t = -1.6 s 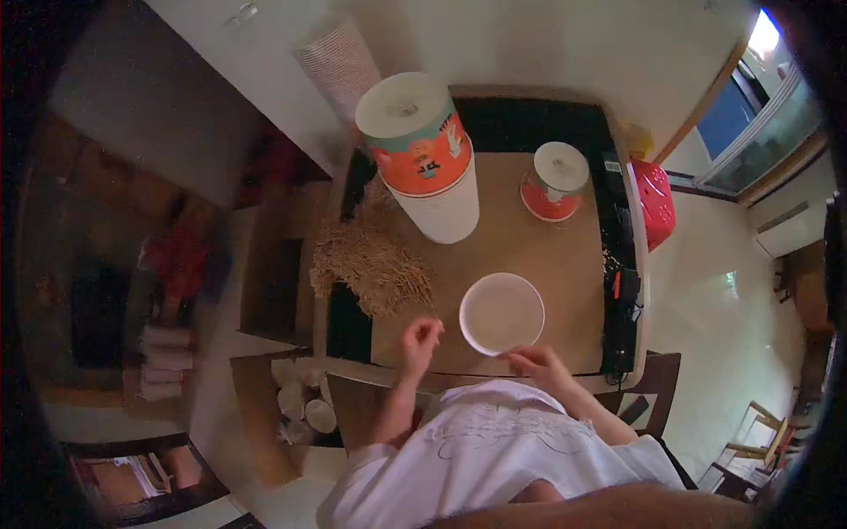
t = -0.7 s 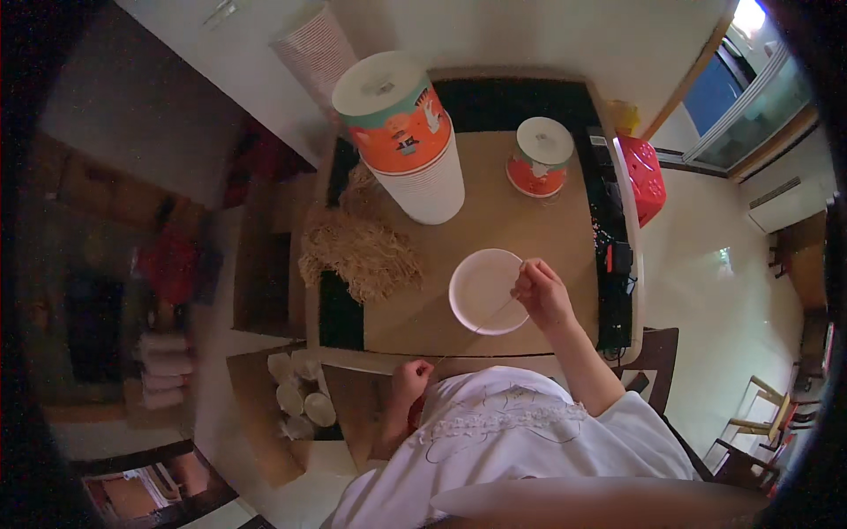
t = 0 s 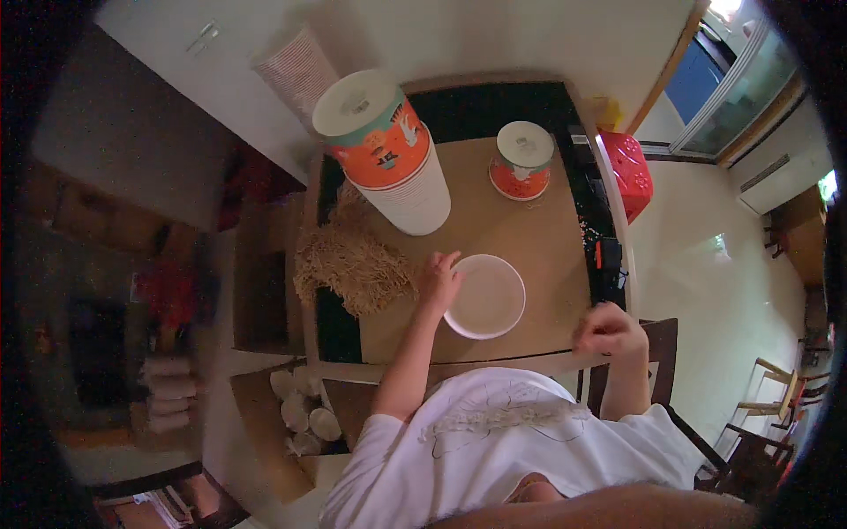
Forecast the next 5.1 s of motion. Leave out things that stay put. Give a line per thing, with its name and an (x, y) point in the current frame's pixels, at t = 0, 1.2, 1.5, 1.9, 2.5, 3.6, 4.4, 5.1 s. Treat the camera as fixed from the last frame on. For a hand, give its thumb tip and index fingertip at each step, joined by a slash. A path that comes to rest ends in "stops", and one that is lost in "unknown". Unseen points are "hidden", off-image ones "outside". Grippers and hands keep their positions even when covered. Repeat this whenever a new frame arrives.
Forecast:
paper bucket with white interior: (483, 296) (495, 319) (495, 319) (502, 316) (507, 316) (499, 333) stops
piece of tan twine: hidden (543, 301) (543, 301) (464, 304) (447, 343) (481, 286) (478, 272) (480, 275)
left hand: (455, 267)/(455, 257) (447, 305)/(457, 293) (449, 305)/(458, 293) (454, 308)/(459, 300) (448, 302)/(451, 303) (470, 289)/(472, 290) (479, 281)/(479, 281) (480, 279)/(479, 279)
right hand: (588, 344)/(582, 350) (465, 304)/(460, 303) (465, 306)/(460, 303) (470, 307)/(465, 305) (459, 390)/(449, 378) (480, 271)/(481, 273) (489, 262)/(485, 258) (489, 275)/(486, 270)

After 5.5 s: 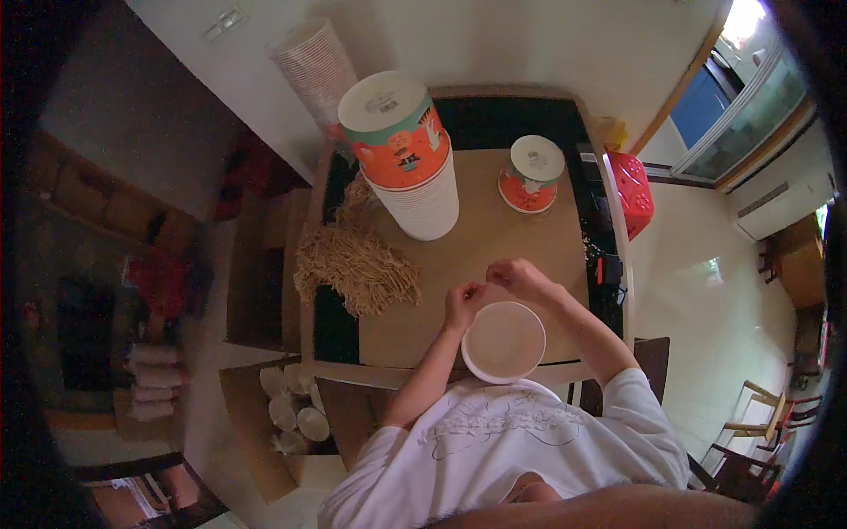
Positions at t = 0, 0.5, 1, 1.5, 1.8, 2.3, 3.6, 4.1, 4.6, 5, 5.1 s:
piece of tan twine: (484, 283) (487, 287) (478, 303) (481, 302) (480, 306) (475, 310) (477, 305) (474, 308) stops
left hand: (482, 289)/(482, 289) (484, 293)/(482, 292) (473, 311)/(472, 306) (482, 308)/(481, 307) (469, 301)/(474, 302) (465, 304)/(473, 307) (471, 308)/(475, 302) (467, 309)/(467, 306) stops
right hand: (495, 281)/(493, 278) (495, 285)/(494, 283) (490, 297)/(490, 295) (488, 300)/(489, 298) (488, 305)/(489, 303) (484, 310)/(485, 306) (486, 304)/(486, 303) (480, 306)/(484, 302) (479, 310)/(481, 308) stops

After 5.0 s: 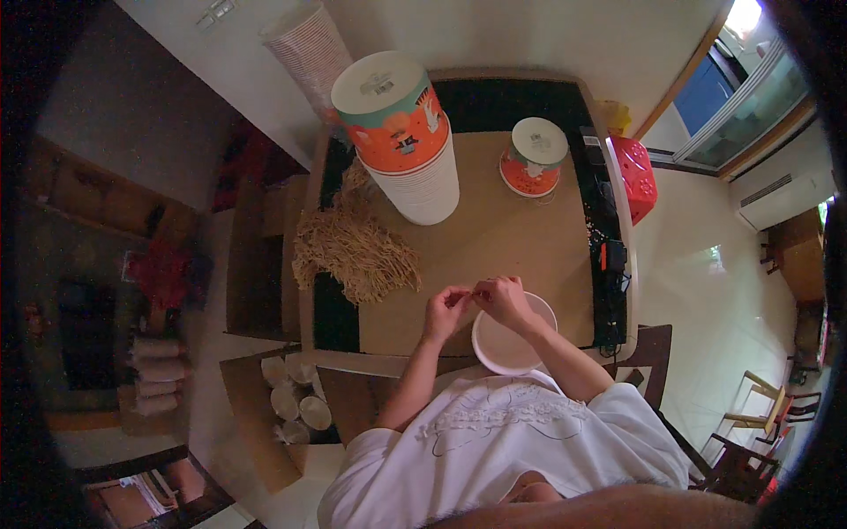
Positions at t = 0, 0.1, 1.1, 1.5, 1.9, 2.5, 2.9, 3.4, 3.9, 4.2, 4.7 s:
piece of tan twine: (472, 292) (470, 294) (475, 294) (475, 292) (482, 290) (482, 274) (485, 273) (489, 286) (495, 287) stops
left hand: (465, 297)/(467, 290) (463, 296)/(464, 292) (464, 294)/(466, 288) (470, 293)/(470, 291) (456, 289)/(456, 280) (476, 274)/(475, 269) (481, 269)/(480, 268) (476, 276)/(476, 275) (494, 285)/(497, 281) stops
right hand: (479, 298)/(482, 295) (479, 298)/(482, 296) (484, 295)/(486, 294) (483, 295)/(484, 295) (494, 292)/(494, 292) (492, 277)/(490, 277) (493, 275)/(495, 278) (501, 292)/(503, 293) (501, 287)/(501, 295) (499, 286)/(499, 293) (506, 291)/(505, 292)

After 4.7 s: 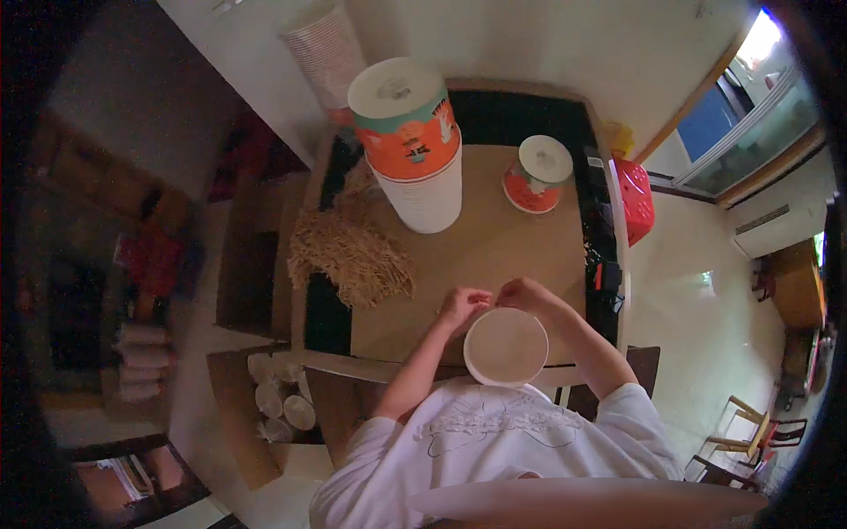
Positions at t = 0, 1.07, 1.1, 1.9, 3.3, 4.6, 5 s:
paper bucket with white interior: (506, 348) (505, 345) (505, 345) (504, 346) (506, 347) (479, 339) (481, 341)
piece of tan twine: (494, 302) (491, 294) (492, 294) (495, 297) (495, 295) (532, 329) (497, 294)
left hand: (485, 302)/(488, 296) (489, 292)/(487, 292) (489, 291)/(487, 291) (486, 293)/(484, 292) (489, 291)/(486, 288) (504, 383)/(497, 380) (485, 349)/(488, 340)
right hand: (501, 305)/(500, 305) (497, 297)/(498, 303) (496, 298)/(498, 303) (498, 299)/(497, 304) (507, 309)/(506, 301) (562, 271)/(559, 271) (509, 300)/(508, 300)

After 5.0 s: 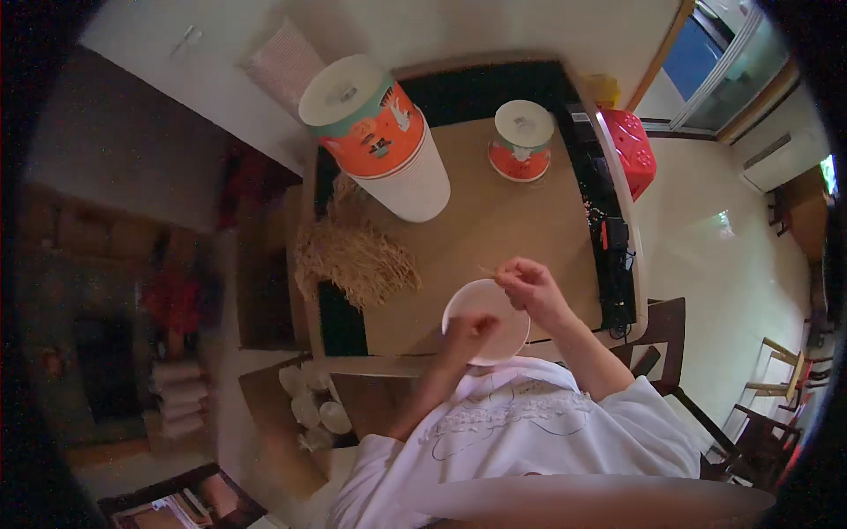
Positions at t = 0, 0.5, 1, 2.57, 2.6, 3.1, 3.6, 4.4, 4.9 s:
paper bucket with white interior: (486, 321) (486, 321) (486, 321) (486, 321) (486, 321) (486, 321) (486, 321) (488, 323) (502, 316)
piece of tan twine: (491, 272) (474, 317) (476, 313) (463, 320) (463, 320) (460, 318) (465, 308) (460, 304) (470, 298)
left hand: (493, 329)/(495, 319) (465, 314)/(467, 307) (468, 319)/(469, 307) (457, 320)/(457, 321) (457, 320)/(457, 321) (453, 320)/(452, 318) (442, 303)/(446, 296) (445, 305)/(451, 297) (462, 298)/(463, 293)
right hand: (504, 276)/(504, 277) (480, 321)/(481, 322) (482, 316)/(481, 318) (471, 321)/(470, 321) (470, 321)/(469, 321) (464, 319)/(466, 321) (464, 307)/(464, 311) (462, 303)/(461, 307) (473, 300)/(472, 300)

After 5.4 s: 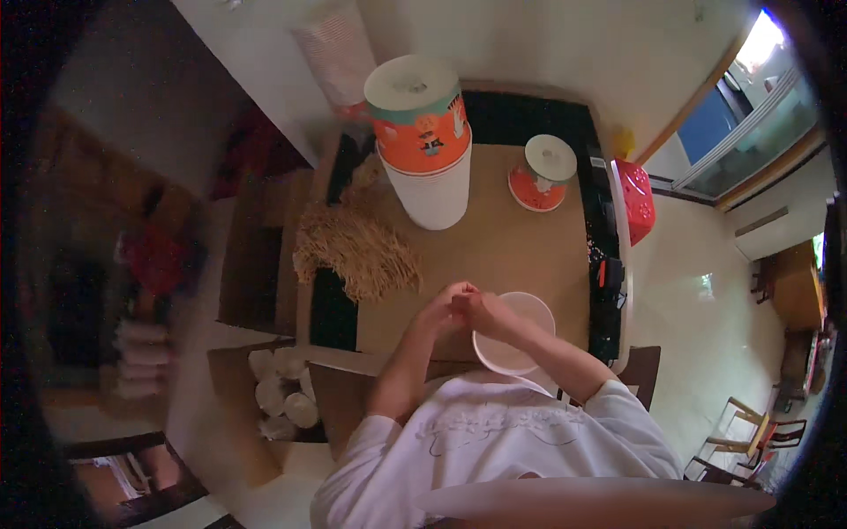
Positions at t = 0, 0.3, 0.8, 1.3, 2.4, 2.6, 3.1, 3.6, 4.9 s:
piece of tan twine: (470, 303) (489, 295) (515, 339) (512, 334) (493, 304) (491, 303) (495, 304) (493, 305) (486, 299)
left hand: (474, 294)/(476, 295) (485, 290)/(489, 291) (492, 289)/(494, 289) (496, 295)/(495, 298) (485, 299)/(479, 300) (483, 304)/(480, 301) (491, 304)/(492, 300) (487, 298)/(490, 297) (483, 306)/(480, 305)
right hand: (462, 320)/(459, 315) (490, 292)/(494, 289) (496, 296)/(499, 301) (500, 290)/(501, 290) (503, 291)/(503, 293) (500, 294)/(500, 295) (500, 295)/(500, 294) (498, 299)/(498, 300) (488, 295)/(489, 302)

